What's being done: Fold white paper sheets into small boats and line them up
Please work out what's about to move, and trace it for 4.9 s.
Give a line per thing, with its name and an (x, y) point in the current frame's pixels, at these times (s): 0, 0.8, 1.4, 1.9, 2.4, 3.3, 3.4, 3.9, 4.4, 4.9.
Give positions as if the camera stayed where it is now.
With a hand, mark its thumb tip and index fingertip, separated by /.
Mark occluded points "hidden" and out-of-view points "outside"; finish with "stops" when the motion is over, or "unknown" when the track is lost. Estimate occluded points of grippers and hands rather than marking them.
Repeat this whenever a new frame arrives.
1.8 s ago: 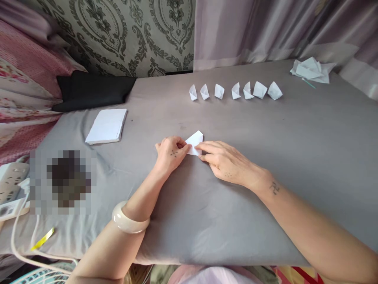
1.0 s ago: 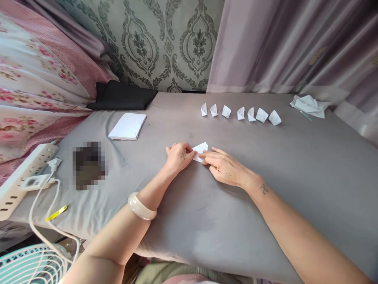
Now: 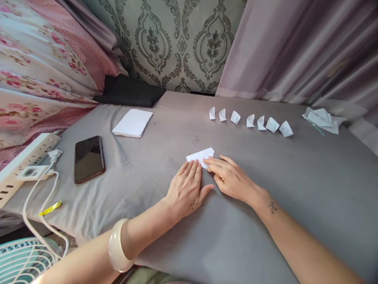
folded white paper sheet: (201, 157) (208, 159) (206, 160) (206, 160) (207, 163) stops
left hand: (213, 187)/(204, 165) (198, 161)/(202, 163) (202, 166)/(204, 169) (207, 169)/(209, 172) (205, 166)/(204, 159) (202, 163)/(203, 155) (201, 161)/(203, 155) (199, 157)/(200, 156) stops
right hand: (219, 173)/(208, 176) (204, 178)/(202, 177) (212, 160)/(211, 162) (214, 161)/(213, 161) (214, 160)/(212, 155) (215, 161)/(212, 157) (215, 160)/(213, 158) (216, 160)/(212, 161) (214, 160)/(208, 156) (215, 160)/(208, 157)

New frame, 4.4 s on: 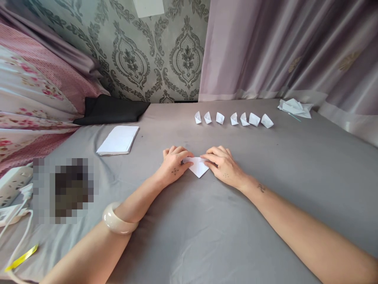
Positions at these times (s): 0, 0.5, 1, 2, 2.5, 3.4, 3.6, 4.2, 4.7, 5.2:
left hand: (190, 162)/(194, 159) (191, 162)/(194, 159) (191, 161)/(194, 159) (190, 163)/(187, 158) (190, 163)/(187, 154) (187, 161)/(187, 156) (185, 159)/(186, 157) (183, 158)/(189, 153) (181, 159)/(185, 159) (185, 158)/(185, 161)
right hand: (207, 162)/(199, 159) (207, 162)/(200, 160) (204, 162)/(199, 160) (203, 163)/(198, 161) (204, 163)/(198, 160) (206, 166)/(198, 171) (202, 168)/(200, 176) (199, 166)/(199, 170) stops

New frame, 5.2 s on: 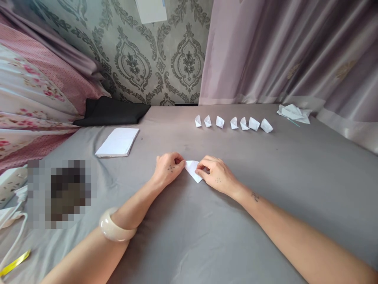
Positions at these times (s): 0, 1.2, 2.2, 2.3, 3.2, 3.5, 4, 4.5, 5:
left hand: (184, 161)/(185, 165) (184, 163)/(183, 165) (195, 166)/(194, 168) (195, 166)/(195, 168) (185, 170)/(195, 172) (179, 172)/(193, 173) (195, 183)/(192, 179) (190, 178)/(185, 183) (191, 165)/(186, 162)
right hand: (198, 171)/(198, 172) (199, 171)/(195, 163) (202, 168)/(201, 170) (203, 167)/(201, 170) (211, 171)/(204, 175) (216, 175)/(205, 176) (201, 178)/(195, 166) (208, 179)/(206, 172) (206, 168)/(206, 162)

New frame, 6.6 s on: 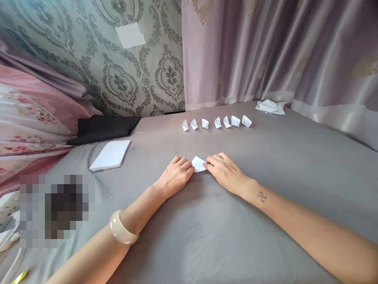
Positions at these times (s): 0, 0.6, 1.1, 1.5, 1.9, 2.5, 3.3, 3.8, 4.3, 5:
left hand: (192, 171)/(190, 174) (187, 166)/(186, 170) (188, 166)/(186, 171) (187, 166)/(185, 171) (187, 166)/(182, 173) unknown

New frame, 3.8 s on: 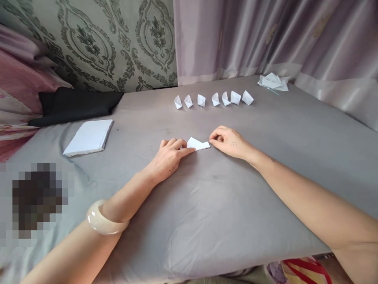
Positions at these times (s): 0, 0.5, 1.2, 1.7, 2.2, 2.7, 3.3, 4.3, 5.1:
folded white paper sheet: (196, 144) (193, 144) (192, 145) (193, 132) (208, 146) (195, 156) (185, 146) (187, 153) (188, 157)
left hand: (181, 151)/(195, 151) (182, 154)/(191, 154) (183, 154)/(184, 155) (183, 143)/(184, 148) (198, 150)/(200, 149) (188, 143)/(192, 145) (179, 140)/(189, 136) (184, 141)/(193, 139) (183, 140)/(188, 141)
right hand: (211, 140)/(211, 142) (195, 162)/(189, 152) (207, 150)/(205, 154) (211, 132)/(208, 134) (207, 147)/(208, 155) (204, 148)/(203, 147) (191, 151)/(182, 133) (189, 142)/(183, 141) (188, 141)/(185, 149)

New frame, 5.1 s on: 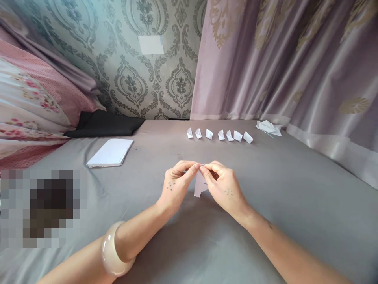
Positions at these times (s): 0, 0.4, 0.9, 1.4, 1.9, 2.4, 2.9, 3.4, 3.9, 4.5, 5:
folded white paper sheet: (200, 181) (198, 184) (196, 182) (204, 181) (204, 187) (199, 189) (196, 191) (204, 188) (203, 193) (213, 193) (219, 196)
left hand: (199, 166)/(202, 168) (197, 165)/(201, 167) (196, 163)/(198, 165) (205, 171)/(205, 173) (199, 168)/(200, 173) (197, 169)/(197, 174) (197, 168)/(197, 173) (201, 168)/(200, 174) (203, 169)/(200, 176) (201, 178)/(212, 174) (204, 189)/(219, 187)
right hand: (202, 167)/(198, 174) (199, 169)/(198, 179) (202, 166)/(198, 169) (204, 166)/(203, 165) (202, 169)/(201, 170) (204, 175)/(197, 174) (205, 182)/(195, 177) (206, 169)/(199, 176) (202, 173)/(197, 176) (208, 172)/(209, 178) (208, 175)/(211, 180)

